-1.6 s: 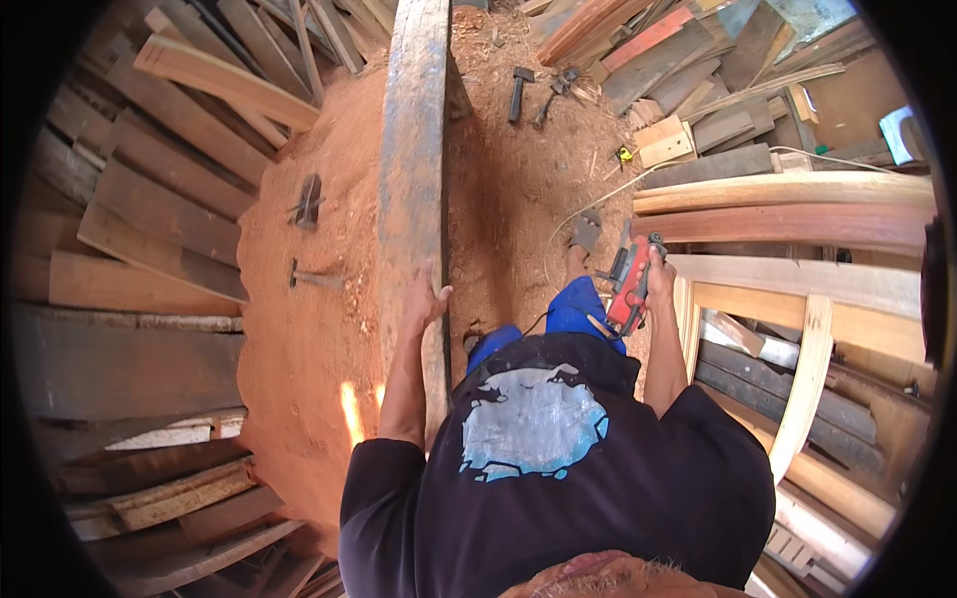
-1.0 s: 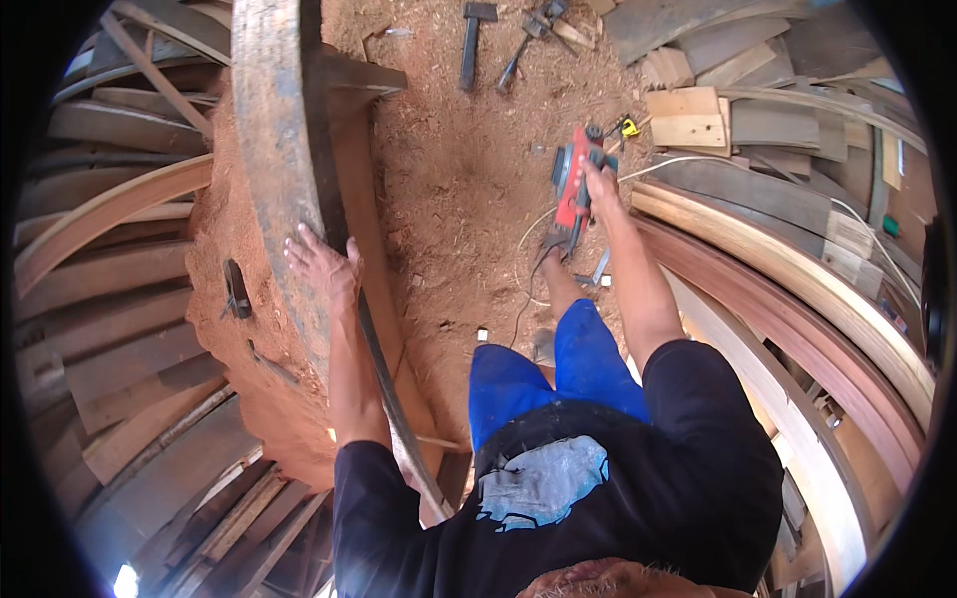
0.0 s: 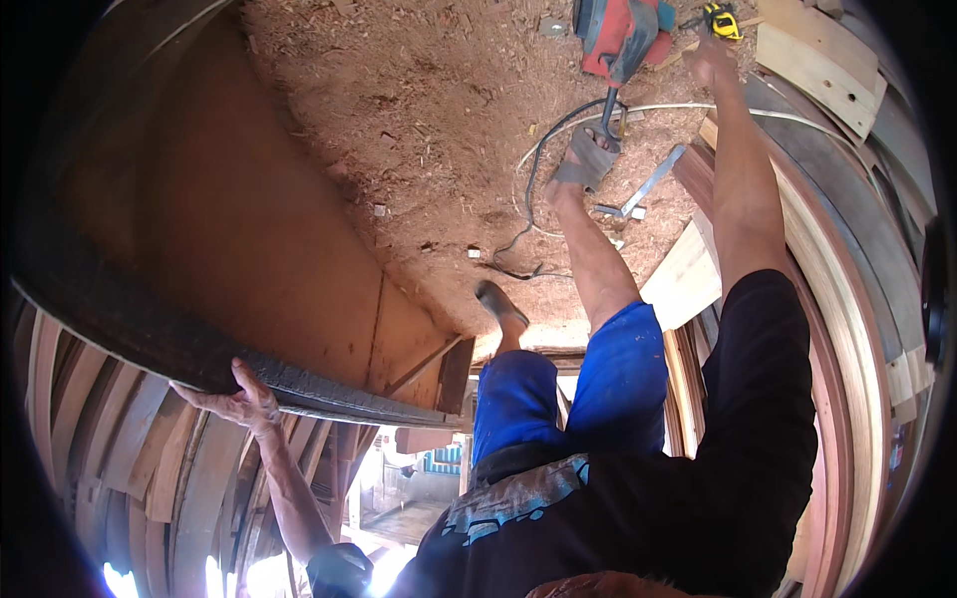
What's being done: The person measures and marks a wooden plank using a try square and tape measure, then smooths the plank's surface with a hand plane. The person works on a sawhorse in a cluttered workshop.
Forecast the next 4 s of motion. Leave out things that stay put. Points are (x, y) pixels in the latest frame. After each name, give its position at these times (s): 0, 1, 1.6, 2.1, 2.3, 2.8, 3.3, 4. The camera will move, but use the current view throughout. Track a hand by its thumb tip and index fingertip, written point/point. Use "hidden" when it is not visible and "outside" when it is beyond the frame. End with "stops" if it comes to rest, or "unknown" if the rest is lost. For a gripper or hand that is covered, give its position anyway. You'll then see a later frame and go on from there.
yellow tape measure: (724, 22) (724, 22) (724, 22) (721, 18) (727, 40) (493, 362) (354, 458) (360, 391)
metal try square: (644, 188) (621, 204) (691, 182) hidden hidden hidden (380, 480) (373, 404)
black marking pen: (691, 24) (638, 191) (712, 75) (698, 13) (748, 78) (543, 303) (341, 477) (312, 396)
left hand: (235, 355)/(171, 377) (227, 347)/(164, 365) (231, 343)/(168, 373) (238, 362)/(177, 384) (240, 347)/(175, 377) (260, 364)/(201, 352) (462, 439)/(446, 425) (428, 430)/(410, 432)
right hand: (686, 44)/(697, 31) (625, 200)/(638, 198) (705, 94)/(712, 87) (690, 36)/(698, 39) (732, 84)/(740, 93) (531, 378)/(545, 362) (355, 474)/(359, 469) (326, 401)/(318, 388)

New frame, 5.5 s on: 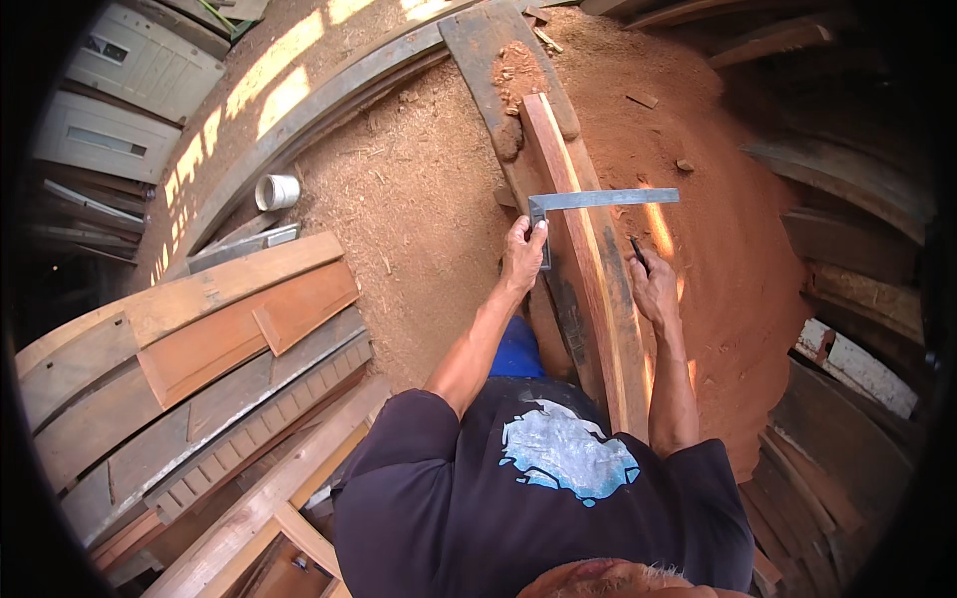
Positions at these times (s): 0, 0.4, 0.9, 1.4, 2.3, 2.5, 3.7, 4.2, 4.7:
metal try square: (576, 200) (570, 146) (564, 152) (560, 153) (560, 156) (560, 154) stops
black marking pen: (639, 254) (583, 145) (568, 141) (568, 144) (566, 145) (567, 146) (584, 125) stops
left hand: (544, 222)/(545, 229) (550, 169)/(550, 180) (552, 169)/(557, 170) (551, 166)/(557, 177) stops
right hand: (635, 260)/(632, 258) (585, 155)/(584, 141) (569, 150)/(565, 136) (569, 149)/(565, 136) (569, 148)/(565, 136) (569, 147)/(565, 136) (584, 121)/(582, 122) (580, 122)/(578, 125) (573, 127)/(573, 131)

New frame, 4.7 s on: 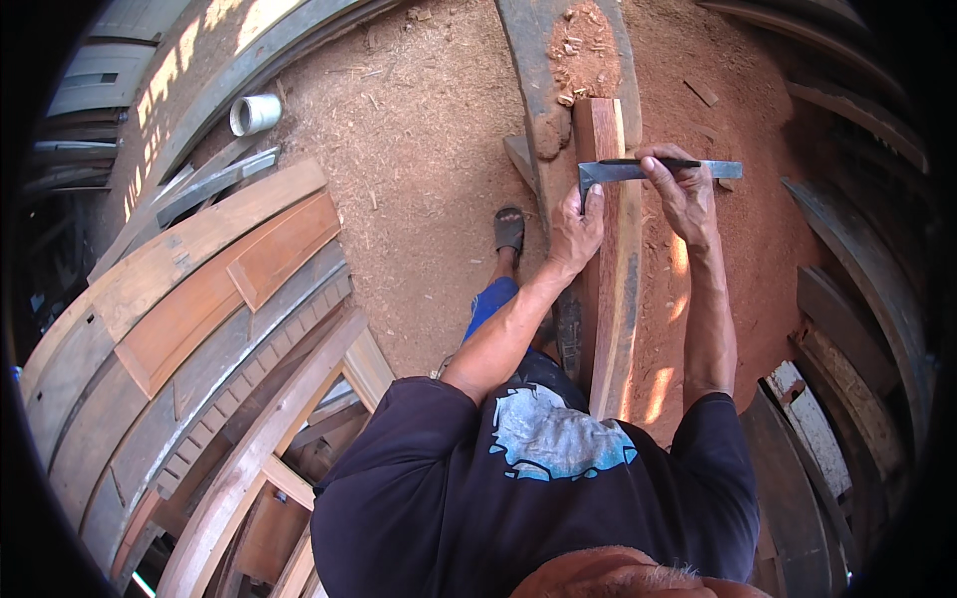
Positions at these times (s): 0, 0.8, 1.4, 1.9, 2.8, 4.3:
metal try square: (619, 170) (619, 169) (624, 222) (645, 252) (612, 171) (613, 167)
black marking pen: (650, 161) (652, 160) (688, 224) (642, 288) (629, 169) (675, 163)
reddish wooden plank: (613, 277) (613, 277) (613, 277) (608, 308) (613, 277) (613, 277)
left hand: (598, 187)/(598, 195) (598, 187)/(596, 198) (599, 242)/(596, 243) (615, 273)/(613, 263) (594, 187)/(591, 187) (591, 182)/(589, 183)
right hand: (643, 160)/(638, 158) (646, 157)/(642, 156) (688, 211)/(674, 223) (629, 296)/(626, 284) (628, 186)/(630, 165) (660, 158)/(655, 155)

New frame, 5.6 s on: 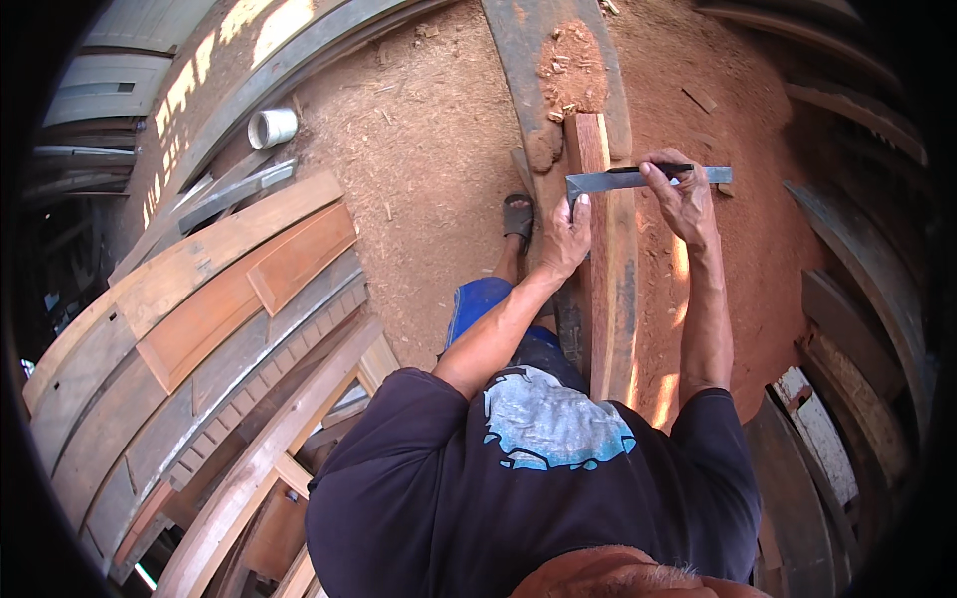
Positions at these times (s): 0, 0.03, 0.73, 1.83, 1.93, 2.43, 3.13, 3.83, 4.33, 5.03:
metal try square: (606, 181) (606, 180) (660, 276) (597, 454) (594, 443) (607, 436) (606, 445) (609, 446) stops
black marking pen: (652, 169) (654, 168) (657, 292) hidden hidden (571, 405) (554, 463) (559, 461) (585, 444) (581, 445)
reddish wooden plank: (609, 280) (609, 280) (606, 291) (595, 333) (599, 338) (598, 350) stops
left hand: (586, 196)/(584, 205) (586, 196)/(584, 205) (633, 303)/(629, 286) (580, 378)/(606, 382) (581, 382)/(609, 384) (571, 397)/(591, 413) (574, 403)/(586, 418) unknown
right hand: (639, 164)/(639, 163) (639, 165)/(640, 165) (650, 297)/(644, 295) (570, 428)/(567, 424) (565, 413)/(562, 408) (581, 400)/(575, 395) (561, 473)/(560, 454) (565, 470)/(564, 453) (589, 447)/(592, 439) (587, 446)/(588, 439)

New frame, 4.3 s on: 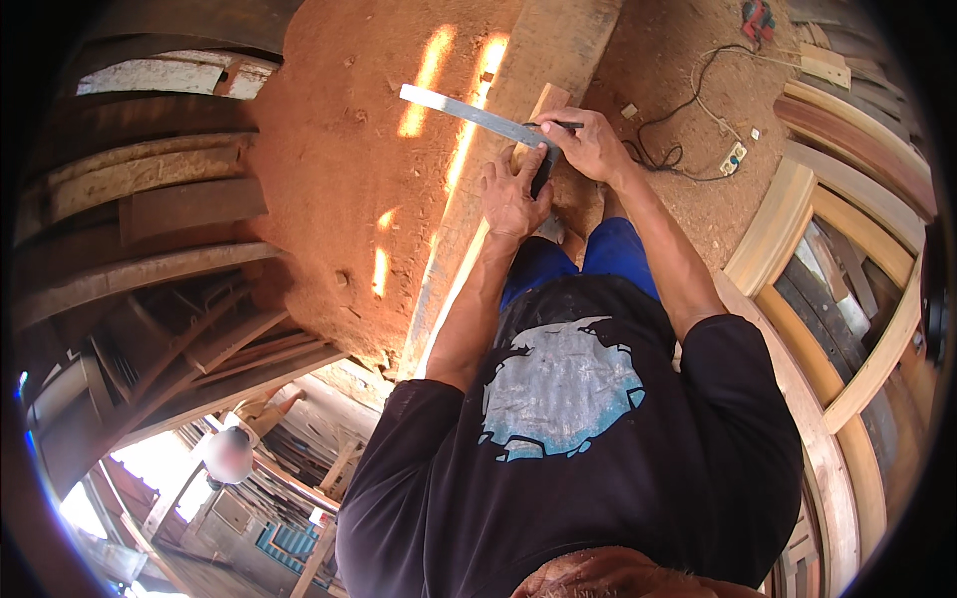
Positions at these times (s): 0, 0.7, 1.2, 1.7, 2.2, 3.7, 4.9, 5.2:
yellow tape measure: outside outside outside outside outside (546, 158) (449, 315) (452, 314)
metal try square: (499, 124) (495, 123) (495, 124) (520, 99) outside outside stops
left hand: (548, 185)/(544, 147) (551, 186)/(545, 149) (551, 189)/(546, 149) (548, 184)/(516, 154) (544, 183)/(513, 157) (516, 181)/(509, 172) (408, 404)/(403, 404) (407, 403)/(403, 402)
right hand: (548, 124)/(543, 121) (552, 125)/(549, 125) (554, 127)/(552, 129) (569, 108)/(583, 127) (594, 20)/(606, 24) (540, 174)/(513, 130) (468, 280)/(455, 265) (472, 275)/(459, 263)

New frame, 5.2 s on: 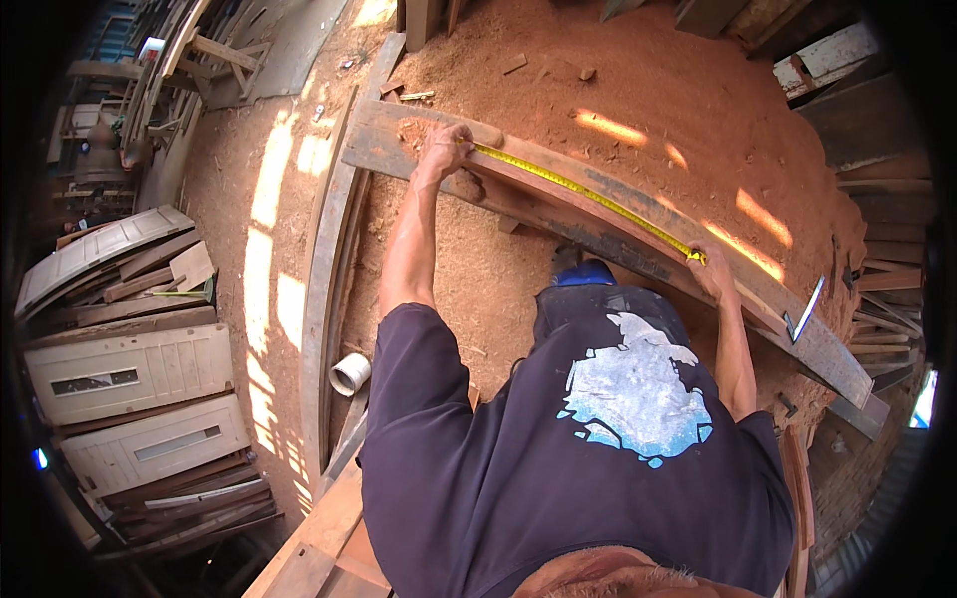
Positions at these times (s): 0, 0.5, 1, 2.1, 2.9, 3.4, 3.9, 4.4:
yellow tape measure: (697, 257) (696, 258) (696, 259) (730, 285) (788, 318) (792, 323) (795, 321) (792, 310)
black marking pen: hidden hidden hidden (708, 285) (763, 319) (768, 324) (766, 327) hidden
left hand: (470, 148)/(468, 141) (469, 149)/(468, 144) (470, 148)/(469, 143) (444, 143)/(438, 139) (418, 140)/(414, 139) (408, 141)/(409, 136) (424, 141)/(420, 140) (440, 155)/(439, 144)
right hand: (692, 262)/(691, 247) (692, 264)/(694, 249) (692, 265)/(693, 249) (717, 286)/(718, 279) (772, 321)/(777, 318) stops

